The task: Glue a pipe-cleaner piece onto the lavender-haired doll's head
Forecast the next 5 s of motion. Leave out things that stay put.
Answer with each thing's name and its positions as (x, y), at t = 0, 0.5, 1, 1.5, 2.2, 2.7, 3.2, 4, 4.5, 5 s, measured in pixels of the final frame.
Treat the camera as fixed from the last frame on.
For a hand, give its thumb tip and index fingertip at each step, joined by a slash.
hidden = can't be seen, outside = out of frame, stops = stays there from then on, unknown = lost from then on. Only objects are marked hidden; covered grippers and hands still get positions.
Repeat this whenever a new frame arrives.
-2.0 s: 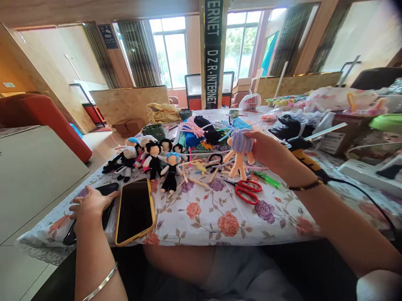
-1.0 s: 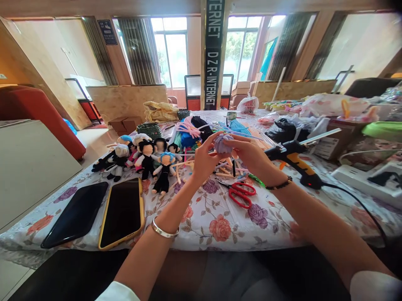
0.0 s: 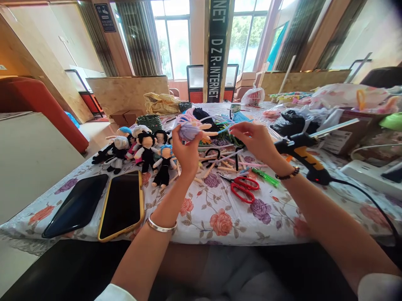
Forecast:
lavender-haired doll: (192, 130) (189, 137) (197, 133) (202, 135) (214, 138) (216, 140) (216, 140) (218, 137) (213, 137) (214, 138)
long lavender pipe cleaner: hidden (211, 148) (215, 147) (218, 139) (222, 138) (222, 140) (221, 141) (219, 140) (218, 139) (221, 135)
left hand: (203, 133)/(186, 125) (187, 129)/(178, 134) (191, 133)/(185, 126) (203, 136)/(192, 131) (223, 146)/(210, 132) (224, 148)/(216, 134) (224, 147)/(217, 130) (219, 142)/(218, 128) (213, 139)/(210, 127) (209, 137)/(207, 127)
right hand: (232, 131)/(228, 131) (222, 160)/(218, 162) (225, 147)/(222, 150) (229, 136)/(223, 140) (225, 139)/(224, 141) (224, 141)/(224, 143) (223, 141)/(225, 145) (221, 142)/(226, 147) (220, 144)/(222, 145) (224, 139)/(225, 140)

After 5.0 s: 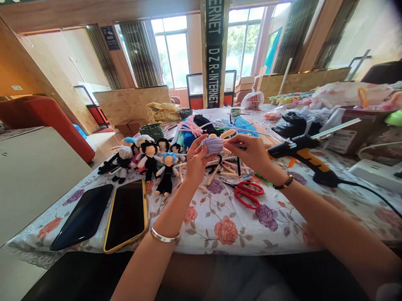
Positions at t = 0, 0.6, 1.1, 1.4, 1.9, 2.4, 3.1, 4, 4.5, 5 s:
left hand: (210, 144)/(207, 135) (211, 144)/(210, 138) (212, 147)/(213, 145) (211, 148)/(213, 145) (211, 150)/(214, 149) (210, 150)/(214, 149) (212, 147)/(201, 126) (212, 146)/(198, 125) (213, 146)/(204, 128) (214, 144)/(212, 133)

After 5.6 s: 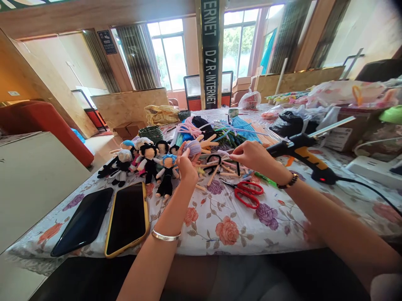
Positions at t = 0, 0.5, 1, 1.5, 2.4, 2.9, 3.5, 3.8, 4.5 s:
lavender-haired doll: (195, 149) (189, 154) (182, 161) stops
long lavender pipe cleaner: (220, 160) (223, 163) (226, 159) (221, 153) (219, 154) (220, 154) (229, 145) (232, 149) (236, 152)
red-handled scissors: (245, 192) (245, 192) (245, 192) (245, 192) (242, 184) (241, 178) stops
right hand: (230, 155)/(234, 161) (231, 166)/(233, 169) (228, 167)/(232, 171) (227, 159)/(226, 162) unknown

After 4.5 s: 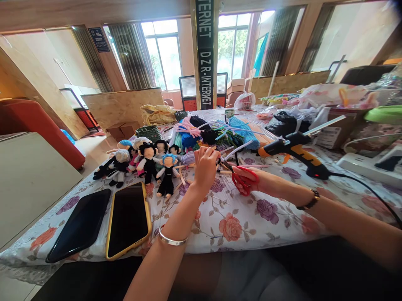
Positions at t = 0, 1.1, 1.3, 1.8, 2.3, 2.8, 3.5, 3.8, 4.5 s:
red-handled scissors: (241, 177) (241, 177) (241, 177) (241, 178) (240, 179) (238, 179) (237, 179) (237, 188) (231, 192)

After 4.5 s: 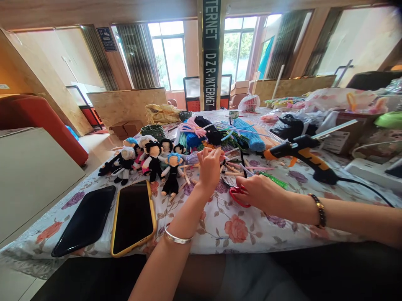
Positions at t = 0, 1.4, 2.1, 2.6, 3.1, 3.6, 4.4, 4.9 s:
long lavender pipe cleaner: hidden (234, 166) (237, 166) (239, 166) (240, 164) (240, 164) (257, 177) (257, 177)
short lavender pipe-cleaner piece: (225, 157) (228, 158) (233, 159) (235, 158) (235, 158) (235, 159) (226, 155) (221, 153)
green lighter: (275, 180) (275, 180) (275, 180) (275, 180) (275, 180) (275, 180) (275, 180) (267, 170)
left hand: (224, 157)/(225, 156) (230, 151)/(226, 149) (237, 153)/(234, 154) (240, 156)/(238, 161) (239, 155)/(238, 160) (239, 156)/(238, 158) (230, 147)/(227, 143) (222, 144)/(219, 141)
right hand: (236, 190)/(241, 189) (235, 170)/(233, 172) (235, 170)/(235, 174) (234, 171)/(234, 174) (234, 170)/(234, 173) (234, 171)/(233, 173) (262, 164)/(270, 170) (268, 174)/(275, 172)

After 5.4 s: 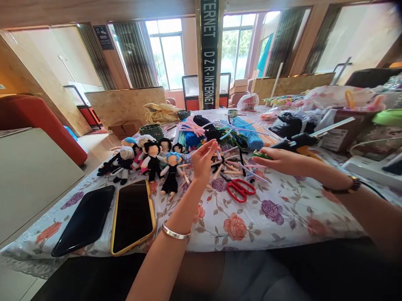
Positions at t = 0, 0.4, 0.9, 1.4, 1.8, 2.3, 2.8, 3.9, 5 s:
green lighter: (262, 156) (230, 176) (223, 179) stops
right hand: (252, 161)/(267, 162) (222, 163)/(227, 175) (219, 169)/(220, 176) (217, 170)/(217, 174) (219, 170)/(219, 169) (220, 171)/(228, 171) stops

